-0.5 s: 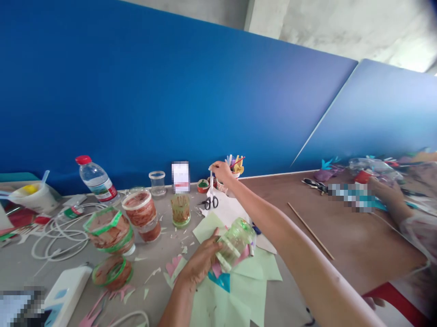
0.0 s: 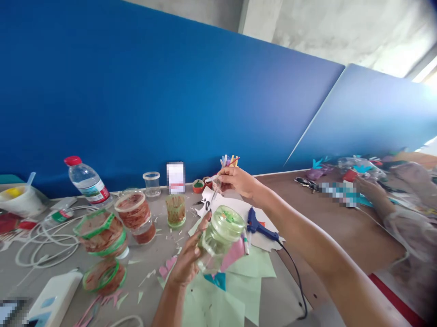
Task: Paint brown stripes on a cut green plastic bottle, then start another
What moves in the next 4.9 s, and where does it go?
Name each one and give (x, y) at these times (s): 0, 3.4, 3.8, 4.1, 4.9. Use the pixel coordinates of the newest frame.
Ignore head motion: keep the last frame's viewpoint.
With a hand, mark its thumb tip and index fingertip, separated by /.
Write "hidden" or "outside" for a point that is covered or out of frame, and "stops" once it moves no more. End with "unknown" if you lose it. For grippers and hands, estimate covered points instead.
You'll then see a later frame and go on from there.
cut green plastic bottle: (220, 240) (213, 226) (212, 226) (212, 220) (228, 218)
black-handled scissors: (210, 201) (238, 255) stops
left hand: (200, 246)/(211, 227) (199, 229)/(209, 224) (198, 229)/(207, 226) (197, 226)/(206, 222) (207, 226)/(193, 217)

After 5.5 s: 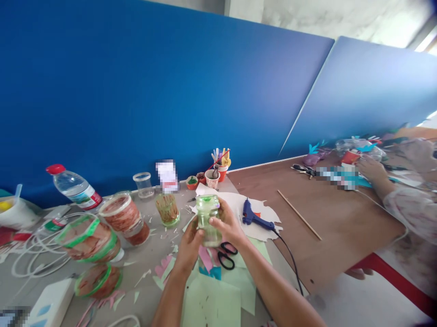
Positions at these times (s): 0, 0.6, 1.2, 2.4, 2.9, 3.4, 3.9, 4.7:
cut green plastic bottle: (209, 220) (207, 222) (203, 222) (199, 222) (198, 221) stops
left hand: (202, 227)/(202, 215) (204, 228)/(202, 215) (196, 224)/(203, 220) (190, 225)/(198, 223) (191, 224)/(199, 219) (190, 225)/(196, 220) (188, 225)/(190, 214) (187, 226)/(191, 215)
right hand: (211, 218)/(212, 196) (218, 210)/(216, 206) (224, 201)/(223, 208) (227, 219)/(223, 218) (223, 241)/(221, 241) (264, 300)/(253, 310) (214, 214)/(211, 206) (226, 257)/(225, 254)

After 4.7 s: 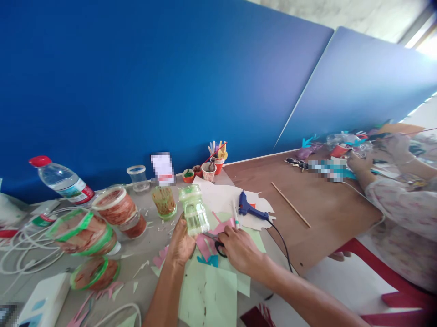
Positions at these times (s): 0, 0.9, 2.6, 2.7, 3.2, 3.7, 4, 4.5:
black-handled scissors: (218, 243) (220, 243) (229, 228) (232, 227) (231, 215) (214, 206) stops
right hand: (223, 246)/(222, 243) (222, 230)/(215, 233) (237, 237)/(230, 227) (238, 235)/(231, 225) (237, 227)/(221, 211) (211, 209)/(206, 204) (211, 214)/(205, 206) (209, 219)/(206, 207)

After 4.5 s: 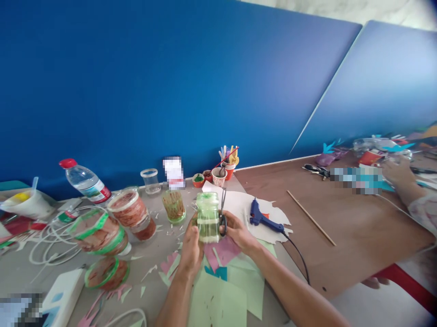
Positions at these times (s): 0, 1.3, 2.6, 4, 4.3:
cut green plastic bottle: (208, 217) (206, 214) (217, 228) hidden (198, 212)
black-handled scissors: (223, 216) (231, 210) (239, 206) (230, 230) (229, 229)
left hand: (197, 224)/(200, 210) (210, 229)/(197, 209) (183, 219)/(207, 221) unknown
right hand: (218, 228)/(216, 214) (227, 218)/(223, 204) (238, 215)/(228, 204) (238, 235)/(222, 235) (237, 234)/(223, 235)

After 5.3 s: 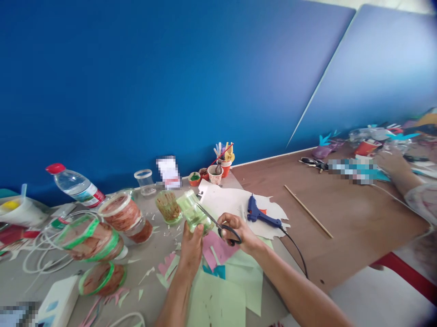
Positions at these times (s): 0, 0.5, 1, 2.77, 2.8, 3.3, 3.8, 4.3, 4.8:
cut green plastic bottle: (195, 213) (197, 212) (197, 212) (206, 215) (206, 215) (207, 215) (210, 216) (213, 217) (215, 216)
black-handled scissors: (221, 228) (223, 227) (220, 230) (231, 215) (231, 215) (225, 216) (228, 226) stops
left hand: (202, 221)/(196, 211) (204, 225)/(195, 214) (205, 222)/(198, 215) (200, 226)/(204, 213) stops
right hand: (221, 232)/(220, 226) (223, 232)/(222, 232) (217, 240)/(220, 237) (227, 221)/(231, 203) (228, 222)/(231, 203) (227, 223)/(225, 206) (228, 211)/(221, 211) (228, 213)/(225, 218) (229, 212)/(229, 215)

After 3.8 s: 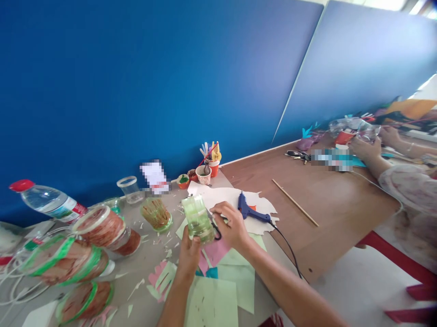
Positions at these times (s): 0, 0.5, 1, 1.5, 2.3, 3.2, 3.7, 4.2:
cut green plastic bottle: (198, 220) (201, 220) (203, 219) (195, 218) (203, 218) (200, 218) (207, 223) (207, 225)
right hand: (215, 213)/(208, 213) (216, 215)/(213, 220) (217, 214)/(217, 217) (218, 209)/(211, 204) (217, 212)/(215, 213) (218, 209)/(219, 208) (218, 213)/(226, 220) (223, 202)/(230, 211)

